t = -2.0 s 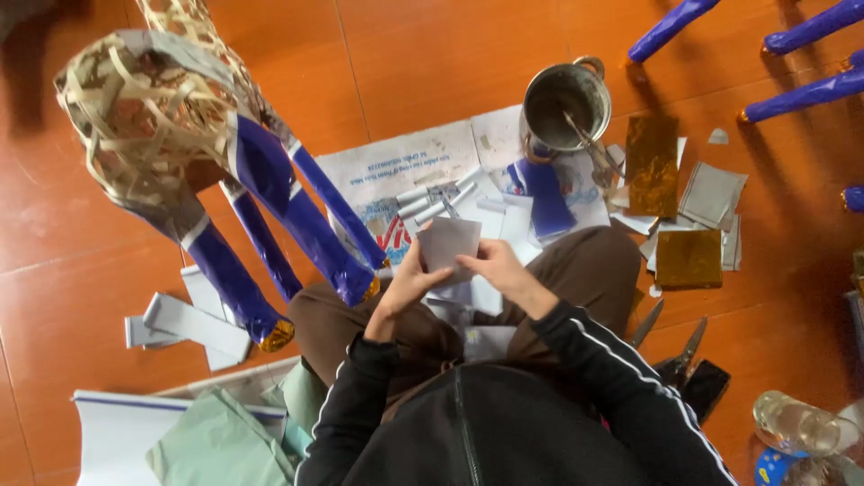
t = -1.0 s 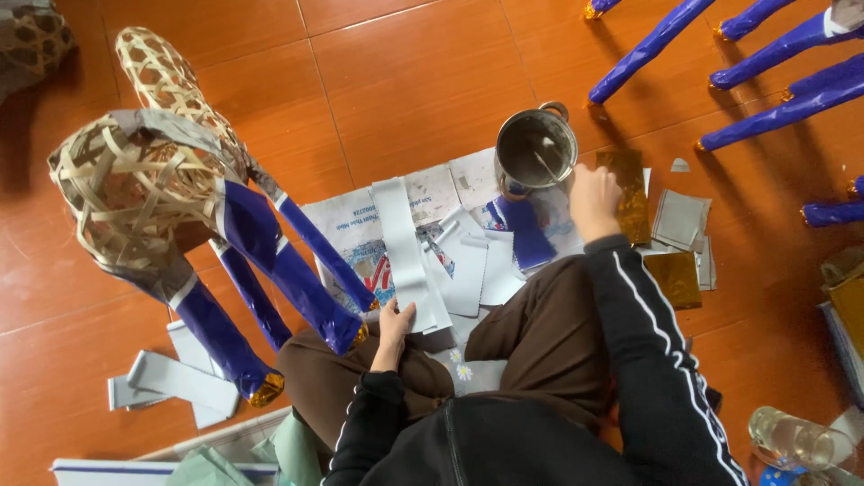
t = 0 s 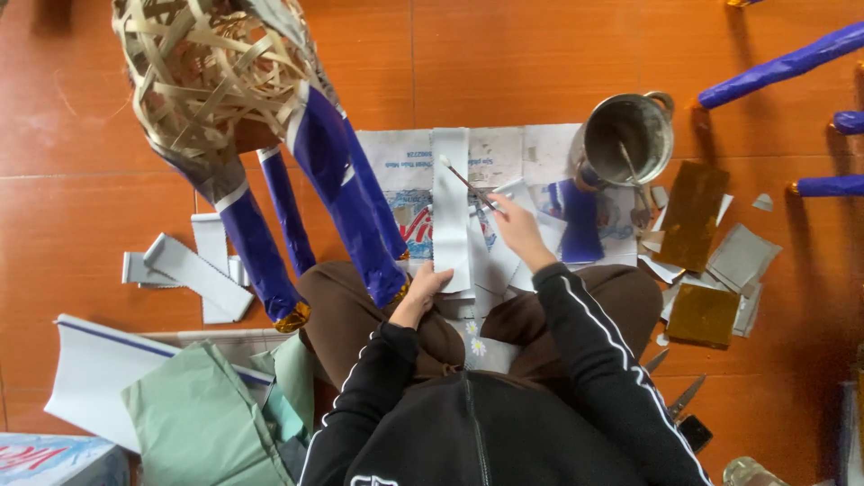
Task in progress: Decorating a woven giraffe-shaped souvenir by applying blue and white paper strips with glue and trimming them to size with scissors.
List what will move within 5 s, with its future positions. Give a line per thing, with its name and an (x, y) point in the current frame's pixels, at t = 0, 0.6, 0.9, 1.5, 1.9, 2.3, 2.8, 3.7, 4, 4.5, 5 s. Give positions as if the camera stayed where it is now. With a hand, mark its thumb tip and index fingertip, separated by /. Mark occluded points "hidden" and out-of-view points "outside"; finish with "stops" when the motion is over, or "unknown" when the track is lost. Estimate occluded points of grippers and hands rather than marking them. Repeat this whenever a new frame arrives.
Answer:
glue brush: (471, 188) (474, 209) (478, 260) (499, 271) (473, 207) (480, 199) (596, 162) (568, 236) stops
long blue and white paper strip: (451, 211) (448, 203) (450, 182) (449, 178) (458, 237) (465, 247) (447, 243) (279, 360) (318, 344) (224, 211) (203, 213)
left hand: (453, 269)/(444, 265) (451, 274)/(445, 269) (449, 251)/(443, 248) (445, 240)/(441, 240) (450, 291)/(450, 291) (454, 293)/(458, 296) (449, 286)/(449, 279) (247, 349)/(202, 337) (285, 342)/(286, 335) (174, 205)/(169, 208) (178, 203)/(183, 208)
right hand: (493, 213)/(486, 194) (494, 245)/(483, 218) (515, 293)/(496, 272) (528, 304)/(514, 287) (493, 236)/(485, 218) (496, 223)/(490, 207) (589, 171)/(585, 169) (440, 360)/(420, 345) (367, 330)/(351, 314) (276, 192)/(267, 181) (265, 174)/(263, 168)

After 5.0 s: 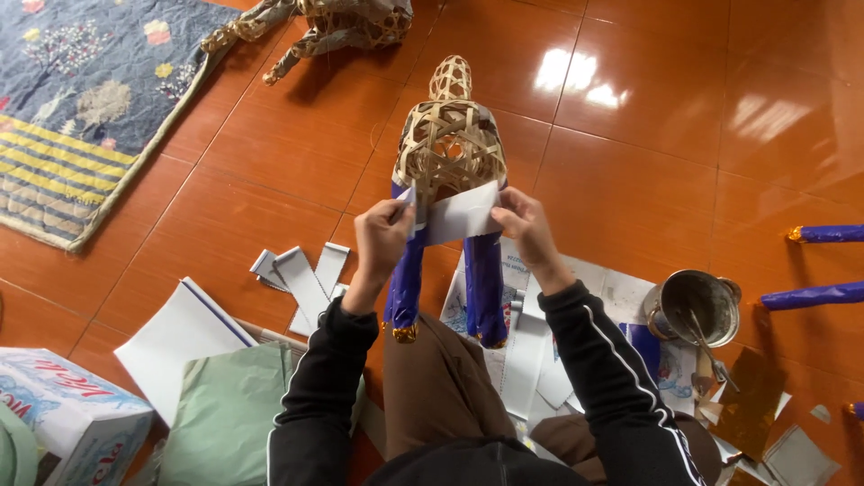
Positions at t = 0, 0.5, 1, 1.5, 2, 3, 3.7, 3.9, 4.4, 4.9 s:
woven giraffe frame with blue legs: (450, 162) (450, 162) (450, 162) (460, 158) (461, 168) (459, 167) (469, 169) (472, 168) (490, 168) (490, 168)
long blue and white paper strip: (452, 216) (458, 213) (445, 194) (416, 189) (410, 195) (414, 208) (428, 199) stops
long blue and white paper strip: (525, 354) (525, 354) (525, 354) (525, 354) (525, 354) (525, 354) (525, 354) (525, 354) (525, 354) (568, 328)
left hand: (415, 208)/(416, 213) (438, 206)/(439, 197) (422, 229)/(437, 208) (402, 184)/(403, 186) (396, 182)/(399, 177) (405, 176)/(412, 176) (435, 311)/(406, 263) (448, 324)/(414, 269) (388, 309)/(392, 299) (510, 368)/(506, 365)
right hand: (490, 211)/(486, 208) (484, 213)/(481, 215) (457, 184)/(454, 187) (451, 202)/(452, 161) (433, 203)/(448, 158) (431, 202)/(442, 153) (404, 193)/(450, 148) (411, 182)/(461, 144) (556, 316)/(573, 294) (522, 390)/(521, 377)

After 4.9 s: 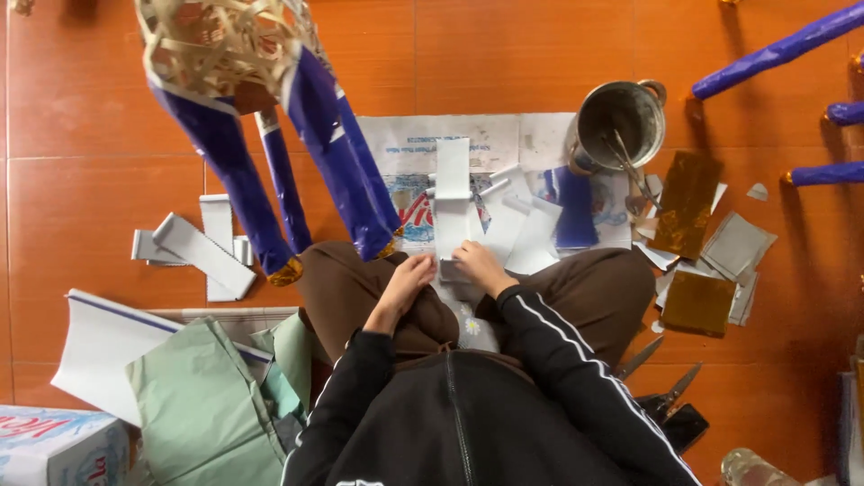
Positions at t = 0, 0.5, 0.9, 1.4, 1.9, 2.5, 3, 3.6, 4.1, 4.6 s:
glue brush: (628, 159) (628, 159) (629, 146) (578, 168) (537, 171) (483, 211) (495, 180) (486, 171) (486, 260) (603, 231)
left hand: (430, 256)/(430, 252) (439, 255)/(439, 254) (437, 262)/(433, 251) (439, 255)/(423, 246) (448, 271)/(440, 250) (445, 281)/(441, 253) (447, 280)/(438, 251) (456, 269)/(457, 252) (447, 205)/(452, 200) (440, 197)/(446, 188)
right hand: (457, 266)/(452, 254) (439, 257)/(447, 226) (624, 167)/(621, 170) (574, 206)/(583, 193) (557, 196)/(539, 204) (494, 231)/(489, 220) (506, 204)/(502, 191) (508, 208)/(506, 195) (518, 301)/(511, 287) (600, 253)/(596, 246)

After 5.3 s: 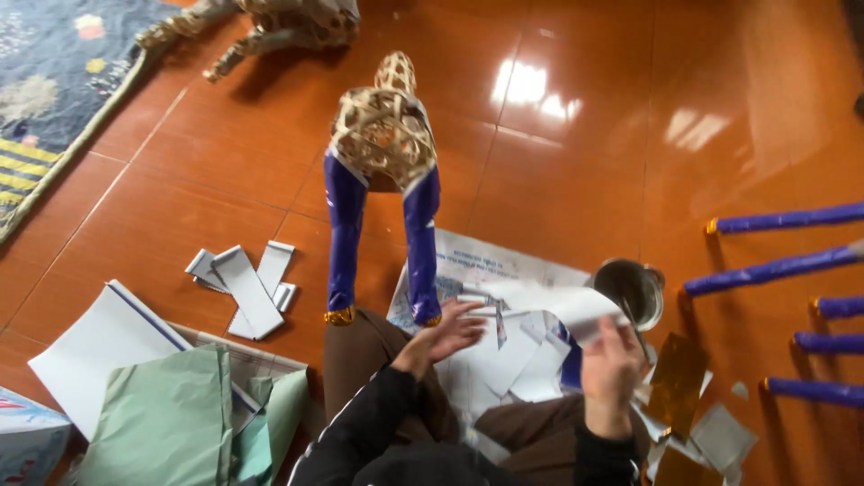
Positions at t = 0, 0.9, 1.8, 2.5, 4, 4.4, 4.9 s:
long blue and white paper strip: (567, 311) (452, 293) (397, 259) (390, 247) (402, 223) (439, 225) (432, 222)
left hand: (467, 306)/(482, 304) (393, 316)/(452, 334) (419, 249)/(431, 278) (393, 252)/(408, 273) (448, 254)/(432, 246) (438, 255)/(436, 217) (440, 257)/(428, 218)
right hand: (607, 324)/(608, 308) (478, 267)/(480, 261) (455, 250)/(447, 267) (423, 238)/(438, 258) (442, 255)/(439, 226) (448, 216)/(456, 220) (445, 202)/(445, 211)

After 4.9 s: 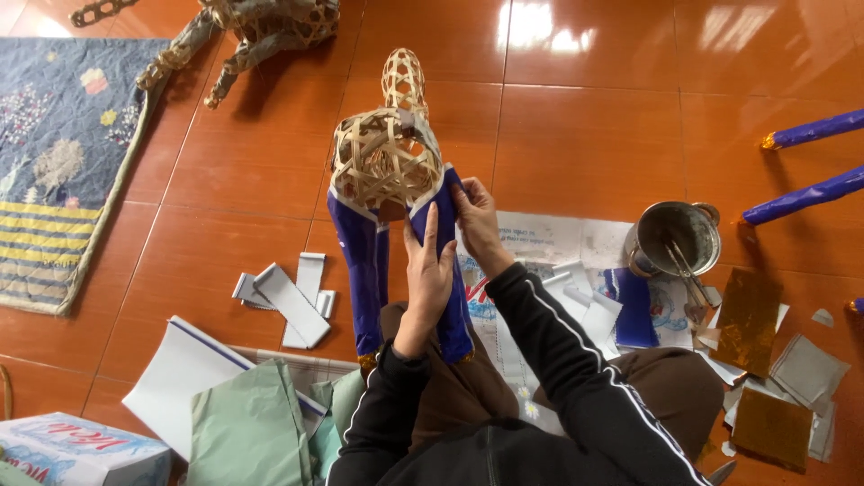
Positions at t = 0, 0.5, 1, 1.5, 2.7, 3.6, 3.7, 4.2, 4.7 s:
woven giraffe frame with blue legs: (387, 173) (387, 173) (387, 173) (387, 173) (412, 166) (374, 169) stops
blue and white paper strip: hidden hidden hidden hidden (530, 308) (511, 290) (510, 291) (515, 287) (521, 299)
left hand: (457, 239)/(436, 203) (459, 239)/(434, 202) (458, 240)/(435, 203) (457, 248)/(435, 209) (440, 312)/(459, 295) (527, 358)/(527, 341) (523, 354)/(523, 338) (510, 330)/(509, 322) (496, 330)/(497, 334)
right hand: (451, 182)/(453, 191) (446, 173)/(442, 183) (446, 182)/(448, 183) (447, 168)/(446, 167) (522, 258)/(534, 236) (559, 333)/(541, 324) (571, 325)/(560, 318) (530, 333)/(529, 336) (509, 364)/(508, 329)

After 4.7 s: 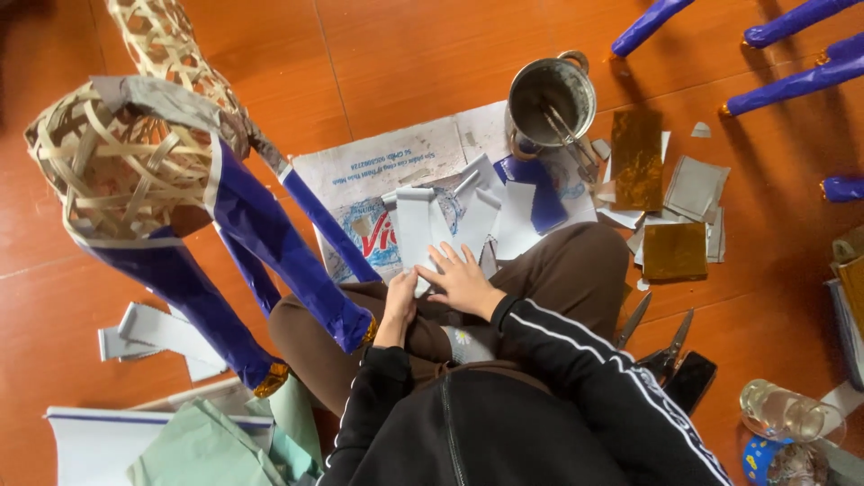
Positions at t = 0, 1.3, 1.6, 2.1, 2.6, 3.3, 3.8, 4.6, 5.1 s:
glue brush: (564, 131) (500, 147) (423, 217) (447, 269) (464, 270) (546, 130) (554, 148) stops
blue and white paper strip: (416, 232) (408, 236) (410, 235) (406, 233) (404, 232) (417, 240) (439, 239) (164, 306) (173, 234)
left hand: (412, 264)/(415, 265) (406, 254)/(407, 258) (419, 270)/(408, 258) (417, 265)/(412, 262) (406, 264)/(402, 266) (412, 260)/(417, 249) (403, 259)/(403, 241) (110, 347)/(136, 332) (112, 266)/(136, 263)
right hand: (428, 300)/(415, 267) (519, 181)/(508, 185) (455, 236)/(442, 225) (483, 296)/(468, 281) (502, 298)/(487, 285) (563, 170)/(564, 159) (457, 238)/(456, 236) (263, 206)/(260, 214) (259, 155)/(266, 188)

